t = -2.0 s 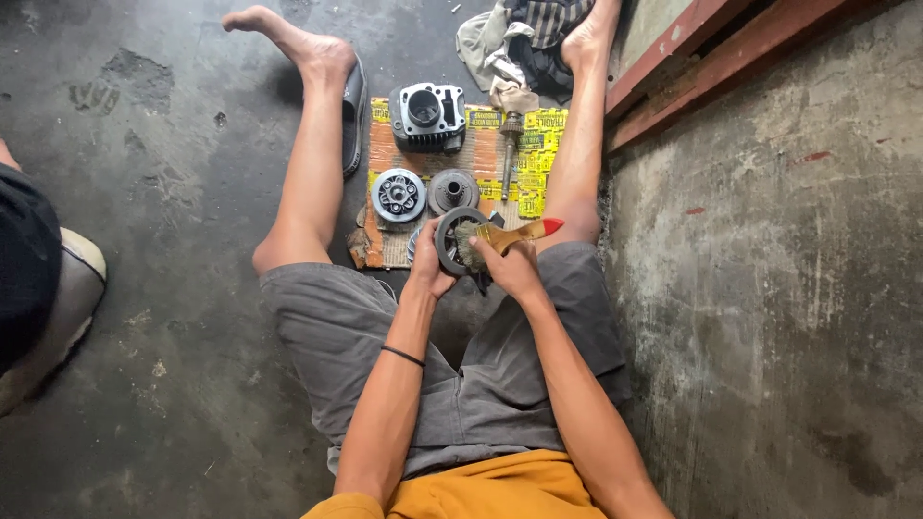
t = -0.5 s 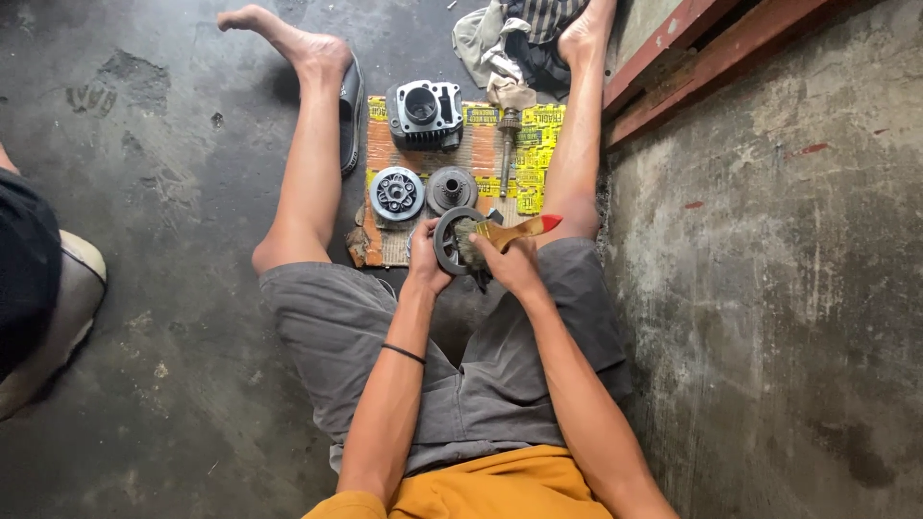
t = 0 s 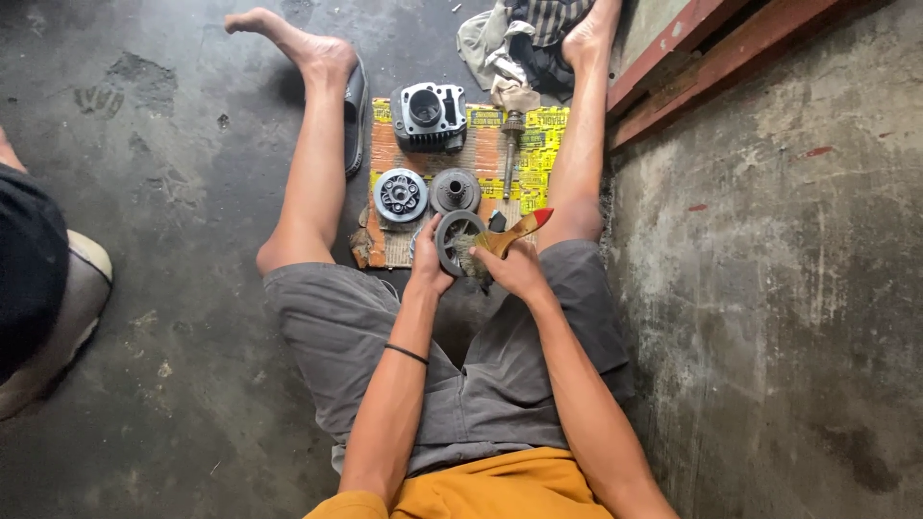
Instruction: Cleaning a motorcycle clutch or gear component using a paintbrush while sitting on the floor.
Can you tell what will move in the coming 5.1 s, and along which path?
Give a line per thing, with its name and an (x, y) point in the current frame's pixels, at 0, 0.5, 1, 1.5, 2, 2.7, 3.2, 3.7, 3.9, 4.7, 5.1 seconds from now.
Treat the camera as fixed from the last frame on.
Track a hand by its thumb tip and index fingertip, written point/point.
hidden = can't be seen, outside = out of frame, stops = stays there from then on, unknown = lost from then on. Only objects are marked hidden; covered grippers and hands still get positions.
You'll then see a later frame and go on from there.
wooden paintbrush with red tip: (503, 239) (511, 234) (516, 235) (505, 236) (499, 239) (505, 235) (507, 238) (494, 243) (517, 235) (520, 232) (512, 234)
right hand: (477, 249)/(496, 263) (477, 224)/(496, 252) (475, 230)/(495, 243) (462, 236)/(483, 248) (469, 242)/(488, 258) (466, 239)/(487, 224) (465, 235)/(487, 233) (466, 248)/(490, 268) (467, 232)/(493, 232) (480, 230)/(499, 249) (477, 229)/(491, 241)

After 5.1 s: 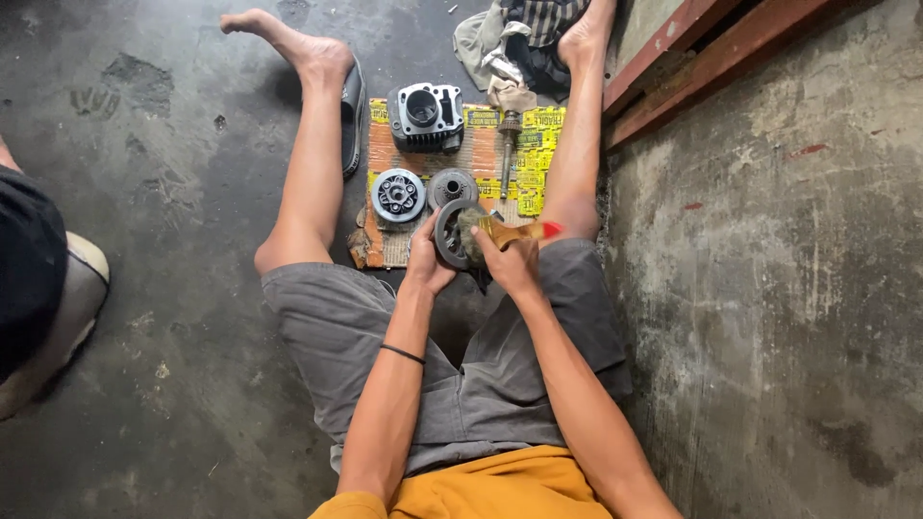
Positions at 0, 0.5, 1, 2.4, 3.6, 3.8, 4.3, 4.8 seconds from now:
right hand: (474, 228)/(489, 240) (494, 208)/(503, 237) (503, 208)/(509, 232) (486, 230)/(495, 242) (477, 236)/(490, 232) (481, 228)/(494, 226) stops

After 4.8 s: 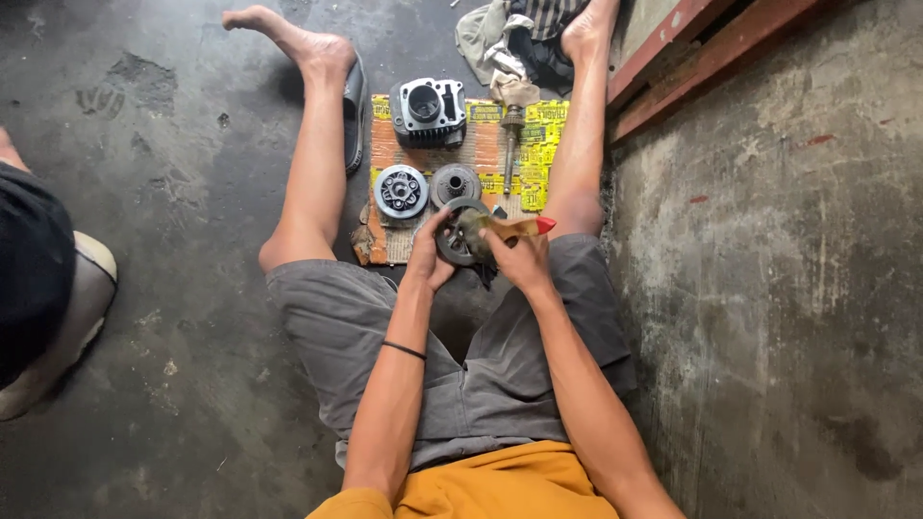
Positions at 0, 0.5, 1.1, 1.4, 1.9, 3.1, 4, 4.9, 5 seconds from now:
wooden paintbrush with red tip: (509, 229) (499, 238) (505, 232) (502, 234) (502, 233) (509, 229) (488, 243) stops
left hand: (444, 206)/(460, 207) (427, 200)/(460, 207) (417, 197)/(458, 213) (419, 188)/(452, 222) (409, 193)/(463, 204) (413, 197)/(444, 197) (427, 201)/(450, 196) (420, 202)/(440, 201) (429, 200)/(450, 198)
right hand: (484, 230)/(494, 226) (466, 233)/(479, 230) (478, 231)/(486, 239) (468, 234)/(477, 235) (470, 233)/(478, 242) (479, 235)/(501, 217) (461, 249)/(467, 246) (458, 253)/(475, 256) (457, 245)/(475, 252)

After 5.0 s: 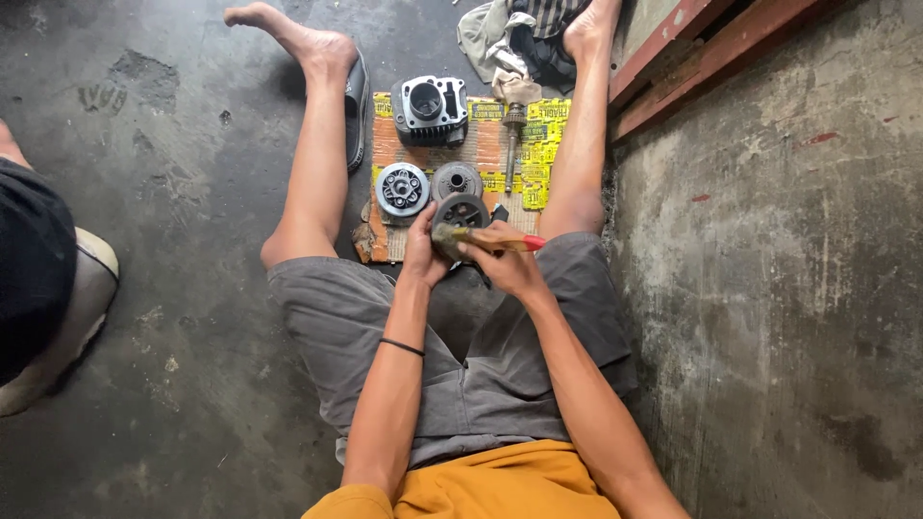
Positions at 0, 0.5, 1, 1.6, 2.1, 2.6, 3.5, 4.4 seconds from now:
wooden paintbrush with red tip: (489, 239) (520, 224) (509, 227) (534, 223) (533, 224) (510, 231) (509, 230) (517, 228)
left hand: (431, 196)/(452, 195) (432, 211)/(450, 192) (432, 207)/(452, 199) (428, 203)/(448, 206) (459, 198)/(449, 207) (420, 187)/(442, 205) (438, 196)/(429, 208) (438, 194)/(430, 201)
right hand: (459, 242)/(477, 250) (484, 216)/(516, 212) (478, 221)/(495, 226) (503, 217)/(521, 207) (501, 208)/(507, 232) (481, 227)/(491, 227) (480, 232)/(495, 244) (483, 221)/(494, 241)

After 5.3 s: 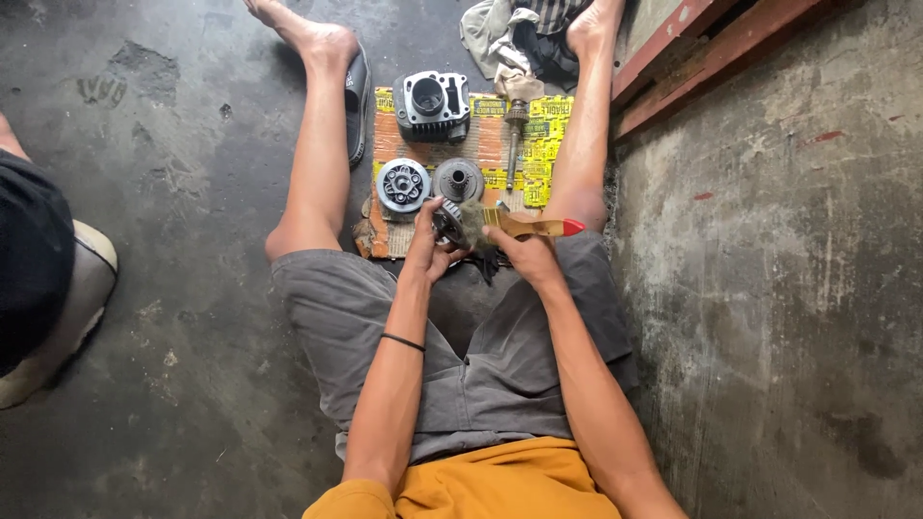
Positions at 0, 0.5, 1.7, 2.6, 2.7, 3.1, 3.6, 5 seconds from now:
left hand: (441, 192)/(435, 201) (451, 201)/(440, 203) (449, 205)/(450, 212) (428, 199)/(434, 207) (430, 199)/(437, 208) (442, 200)/(440, 205) (436, 198)/(435, 205) (463, 208)/(438, 206)
right hand: (480, 226)/(496, 235) (479, 223)/(497, 205) (481, 232)/(488, 222) (483, 251)/(492, 234) (487, 248)/(492, 230) (481, 241)/(488, 228) (482, 236)/(494, 228) (476, 230)/(492, 222)

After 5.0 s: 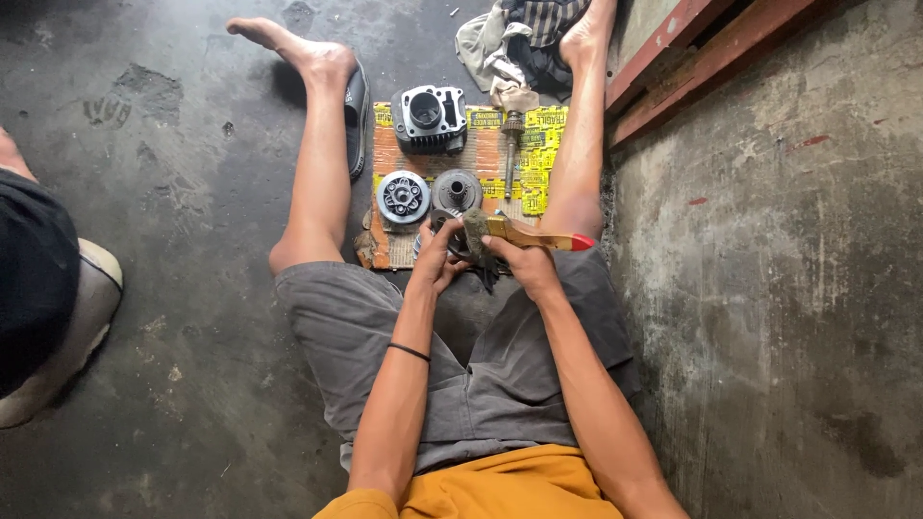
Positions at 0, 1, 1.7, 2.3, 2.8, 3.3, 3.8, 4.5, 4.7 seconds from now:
left hand: (462, 215)/(438, 214) (447, 211)/(432, 213) (449, 207)/(439, 214) (452, 211)/(444, 215) (457, 210)/(441, 214) (444, 211)/(437, 219) (440, 205)/(442, 214) (435, 204)/(444, 213) (424, 208)/(440, 219)
right hand: (475, 237)/(490, 228) (481, 254)/(487, 238) (478, 239)/(502, 218) (478, 252)/(472, 218) (482, 251)/(472, 221) (477, 259)/(471, 229) (476, 254)/(470, 226) (468, 255)/(471, 232) (477, 263)/(478, 242)

